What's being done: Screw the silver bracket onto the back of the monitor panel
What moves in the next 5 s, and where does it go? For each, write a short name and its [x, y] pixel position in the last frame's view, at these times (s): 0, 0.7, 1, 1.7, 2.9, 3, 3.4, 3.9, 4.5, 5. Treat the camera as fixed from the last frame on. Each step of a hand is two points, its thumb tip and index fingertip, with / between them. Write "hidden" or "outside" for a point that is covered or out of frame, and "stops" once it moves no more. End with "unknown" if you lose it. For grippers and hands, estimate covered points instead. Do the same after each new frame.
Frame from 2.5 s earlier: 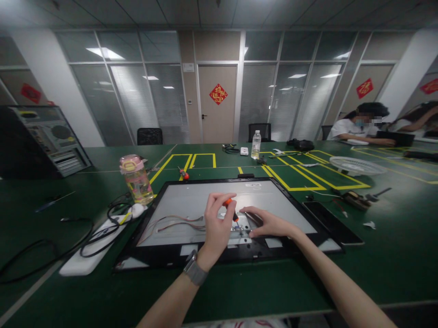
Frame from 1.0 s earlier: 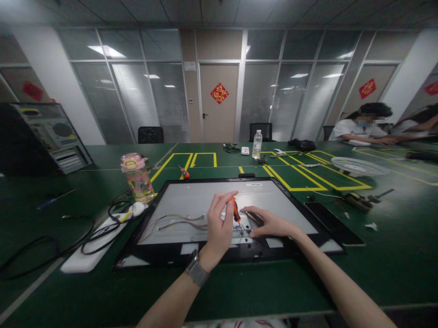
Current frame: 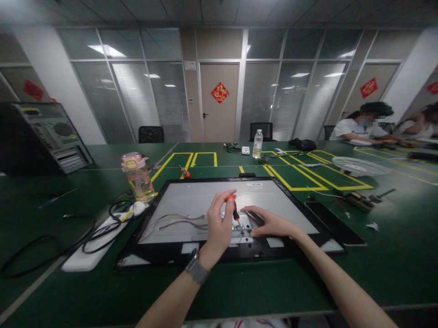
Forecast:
left hand: [230, 199]/[237, 193] [227, 200]/[235, 190] [230, 200]/[236, 194] [230, 200]/[236, 193] [224, 195]/[230, 187] [224, 195]/[230, 188] [228, 196]/[233, 192] [232, 199]/[236, 196] [225, 197]/[232, 190] [231, 197]/[235, 189]

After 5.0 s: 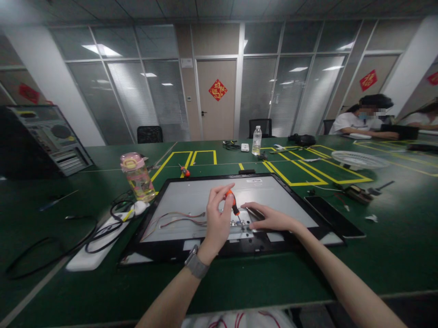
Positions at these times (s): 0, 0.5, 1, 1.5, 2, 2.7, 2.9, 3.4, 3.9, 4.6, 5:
orange and black screwdriver: [235, 210] [237, 211] [240, 209] [230, 211] [230, 209] [232, 212] [232, 211] [215, 205] [216, 206] stops
left hand: [230, 194]/[235, 186] [234, 199]/[237, 189] [241, 199]/[249, 187] [227, 201]/[229, 191] [226, 201]/[230, 187] [230, 206]/[233, 190] [230, 204]/[229, 189] [217, 192]/[213, 182] [219, 195]/[216, 184] [218, 195]/[217, 185] [224, 200]/[223, 188]

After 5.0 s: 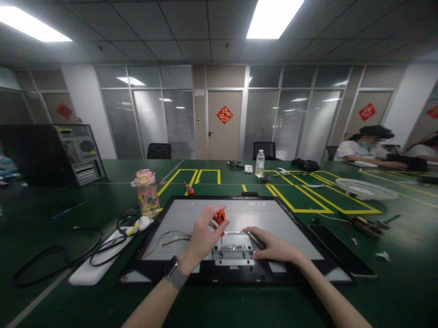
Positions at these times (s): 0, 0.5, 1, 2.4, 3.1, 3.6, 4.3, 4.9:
left hand: [226, 220]/[226, 209] [222, 216]/[221, 206] [224, 219]/[224, 208] [214, 206]/[220, 203] stops

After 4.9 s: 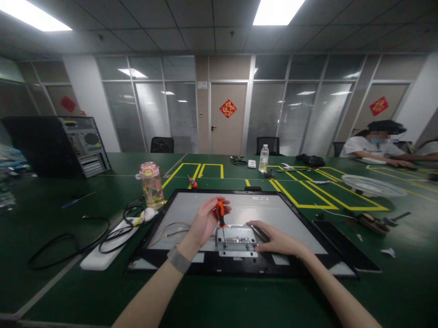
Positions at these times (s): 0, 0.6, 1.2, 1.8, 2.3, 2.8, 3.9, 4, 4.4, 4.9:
left hand: [218, 199]/[223, 199] [219, 201]/[222, 199] [218, 199]/[222, 207] [220, 201]/[220, 207] [214, 199]/[214, 208] [219, 202]/[221, 207] [217, 198]/[222, 205] [216, 197]/[224, 205] [226, 205]/[224, 209] [221, 200]/[225, 204]
right hand: [256, 250]/[246, 224] [256, 250]/[247, 224] [256, 251]/[247, 224] [256, 250]/[247, 224] [256, 250]/[247, 224] [254, 226]/[246, 224] [257, 248]/[247, 224] stops

